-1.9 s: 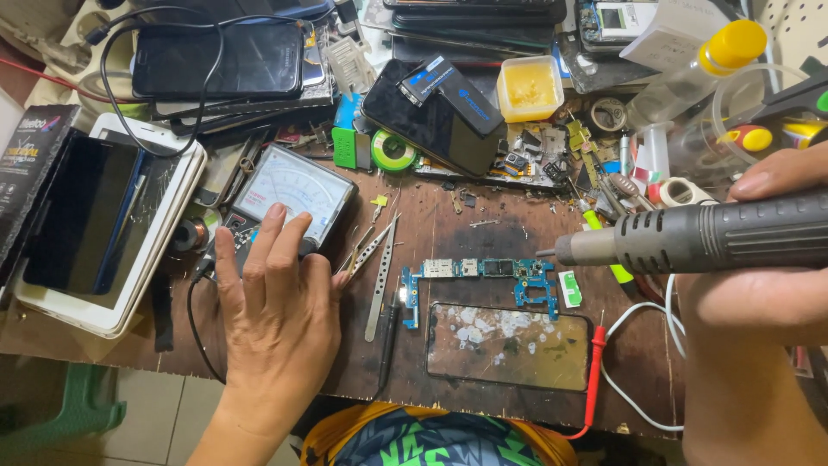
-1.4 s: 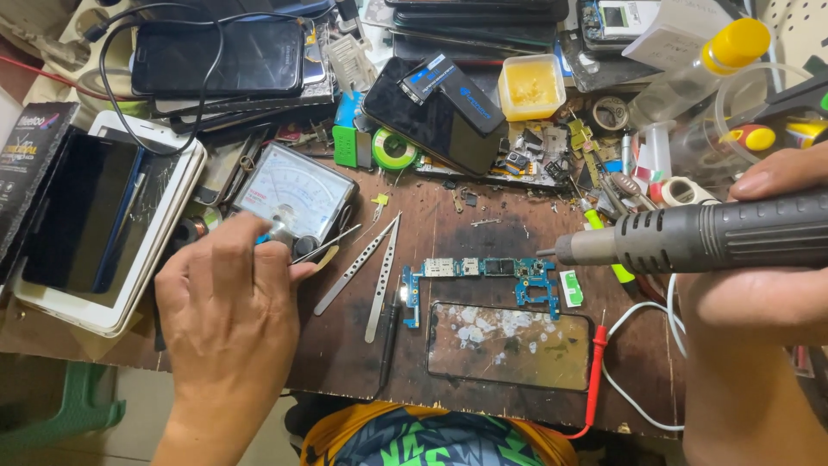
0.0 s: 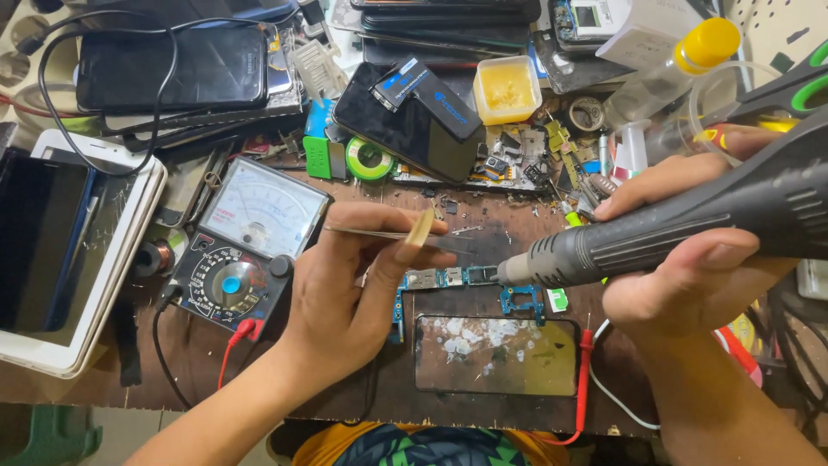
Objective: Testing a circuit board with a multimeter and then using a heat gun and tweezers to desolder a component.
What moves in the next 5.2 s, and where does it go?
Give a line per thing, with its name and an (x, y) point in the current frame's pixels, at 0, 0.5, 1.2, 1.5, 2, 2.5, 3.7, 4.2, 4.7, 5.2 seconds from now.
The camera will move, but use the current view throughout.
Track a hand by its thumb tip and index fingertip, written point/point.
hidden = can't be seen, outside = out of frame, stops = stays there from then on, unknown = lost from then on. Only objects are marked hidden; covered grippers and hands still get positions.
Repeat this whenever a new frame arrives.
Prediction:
black heat gun: (692, 217) (701, 215) (693, 216) (685, 223) (669, 235) (669, 243) (678, 224) (683, 223) (704, 215) (727, 215)
metal tweezers: (392, 237) (409, 269) (407, 266) (406, 265) (410, 268) (414, 269) (414, 271) (414, 269) (413, 267) (401, 259)
left hand: (405, 245)/(404, 234) (419, 273)/(423, 252) (420, 271)/(421, 255) (419, 266)/(417, 253) (422, 269)/(421, 256) (426, 271)/(426, 255) (426, 272)/(425, 257) (427, 272)/(426, 255) (421, 272)/(420, 253) (405, 261)/(408, 247)
right hand: (727, 224)/(662, 201) (720, 224)/(713, 172) (704, 221)/(625, 223) (699, 233)/(638, 199) (693, 245)/(719, 191) (679, 258)/(629, 233) (714, 228)/(627, 230) (704, 227)/(648, 216) (705, 214)/(638, 237) (707, 226)/(628, 235)

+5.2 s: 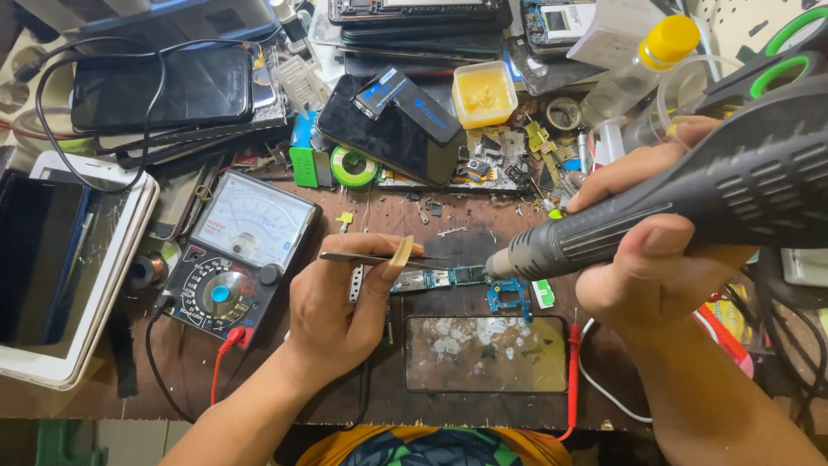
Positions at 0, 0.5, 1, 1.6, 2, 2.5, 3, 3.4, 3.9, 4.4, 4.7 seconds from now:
black heat gun: (683, 201) (672, 205) (671, 201) (663, 204) (662, 201) (657, 204) (650, 207) (641, 220) (643, 223) (652, 213) (657, 207)
metal tweezers: (383, 260) (381, 259) (370, 256) (387, 265) (395, 271) stops
left hand: (387, 262)/(390, 248) (385, 259)/(389, 247) (390, 264)/(387, 242) (413, 276)/(406, 250) (420, 286)/(409, 258) (421, 284)/(409, 261) stops
right hand: (659, 210)/(598, 227) (653, 217)/(602, 217) (651, 208)/(597, 227) (645, 211)/(605, 204) (646, 209)/(606, 212) (639, 213)/(610, 196) (633, 219)/(579, 220) (619, 239)/(606, 199) (615, 242)/(586, 225) (637, 220)/(657, 165) (637, 211)/(631, 181)

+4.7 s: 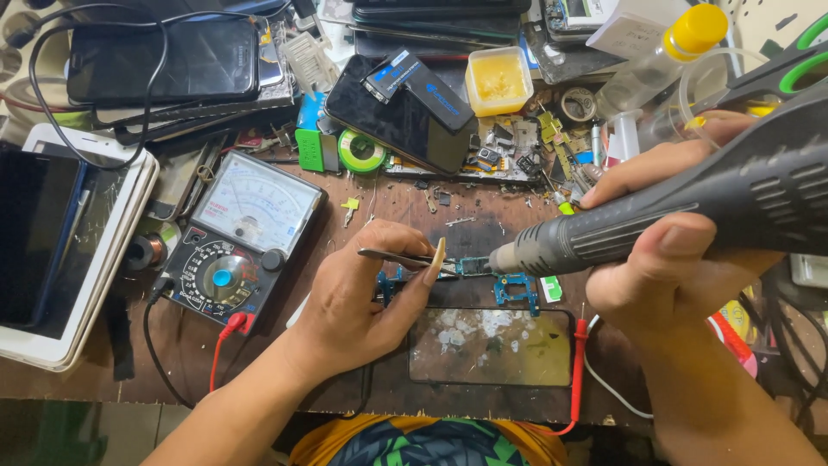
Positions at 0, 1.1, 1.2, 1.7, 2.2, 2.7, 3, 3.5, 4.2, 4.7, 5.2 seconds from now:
black heat gun: (686, 202) (685, 206) (685, 204) (685, 204) (687, 199) (687, 198) (685, 199) (682, 205) (673, 209) (669, 220) (676, 218)
right hand: (669, 205)/(656, 174) (671, 212)/(624, 211) (668, 210)/(632, 217) (674, 207)/(699, 171) (678, 201)/(632, 216) (676, 203)/(652, 202) (667, 208)/(640, 206) (669, 217)/(697, 143) (654, 224)/(629, 196) (650, 242)/(613, 213) (664, 229)/(724, 154)

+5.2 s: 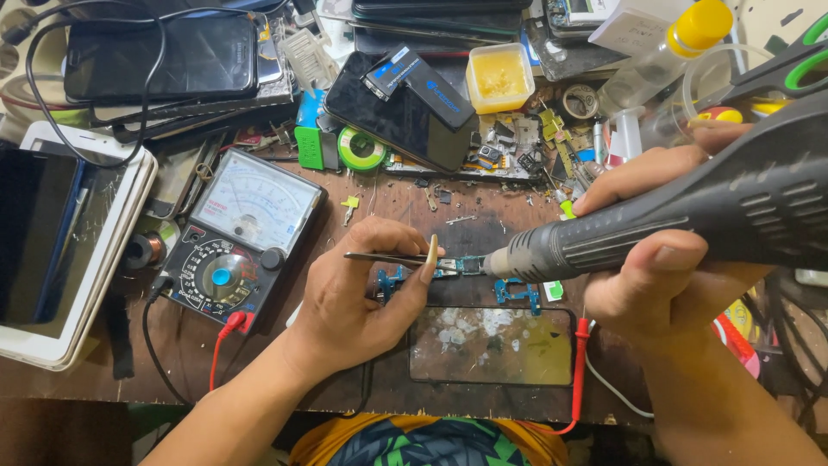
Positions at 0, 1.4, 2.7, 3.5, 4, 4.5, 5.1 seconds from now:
black heat gun: (679, 216) (680, 207) (699, 195) (689, 208) stops
right hand: (667, 227)/(728, 151) (674, 215)/(653, 204) (679, 203)/(619, 222) (674, 221)/(719, 146) (680, 212)/(708, 154) (669, 213)/(709, 165) (678, 208)/(628, 217)

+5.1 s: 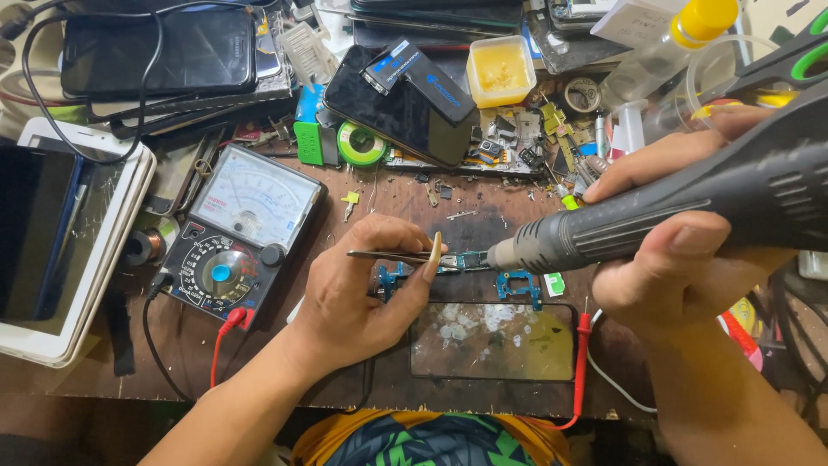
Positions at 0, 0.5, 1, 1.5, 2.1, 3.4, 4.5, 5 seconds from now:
left hand: (430, 269)/(414, 246) (430, 269)/(414, 245) (432, 271)/(416, 249) (432, 272)/(416, 249) (437, 272)/(423, 252) (436, 271)/(430, 252) stops
right hand: (684, 201)/(632, 211) (685, 188)/(619, 216) (687, 187)/(630, 217) (680, 199)/(688, 172) (689, 194)/(638, 211) (680, 186)/(633, 210) (674, 201)/(721, 148) (680, 199)/(698, 172)

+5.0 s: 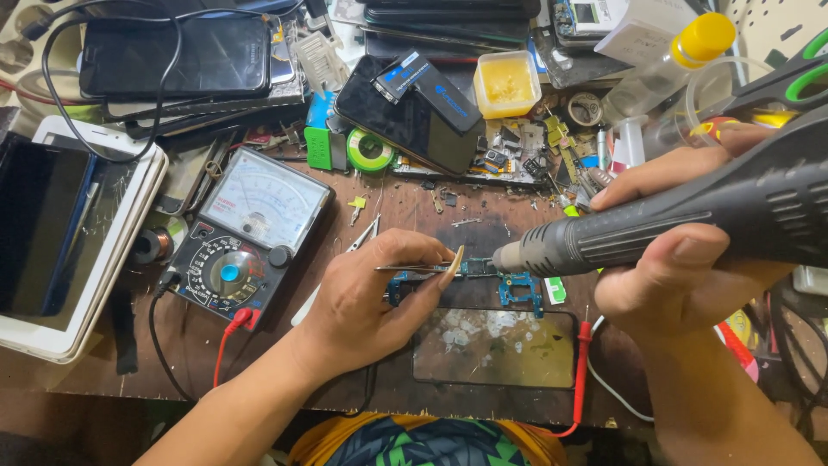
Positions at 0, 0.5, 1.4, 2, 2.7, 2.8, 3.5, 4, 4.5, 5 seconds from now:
right hand: (684, 208)/(699, 183) (679, 209)/(694, 178) (696, 201)/(665, 209) (693, 203)/(673, 201) (687, 211)/(665, 209) (696, 207)/(689, 198) (703, 213)/(700, 184) (701, 209)/(642, 221) (679, 214)/(702, 172) (687, 206)/(652, 219)

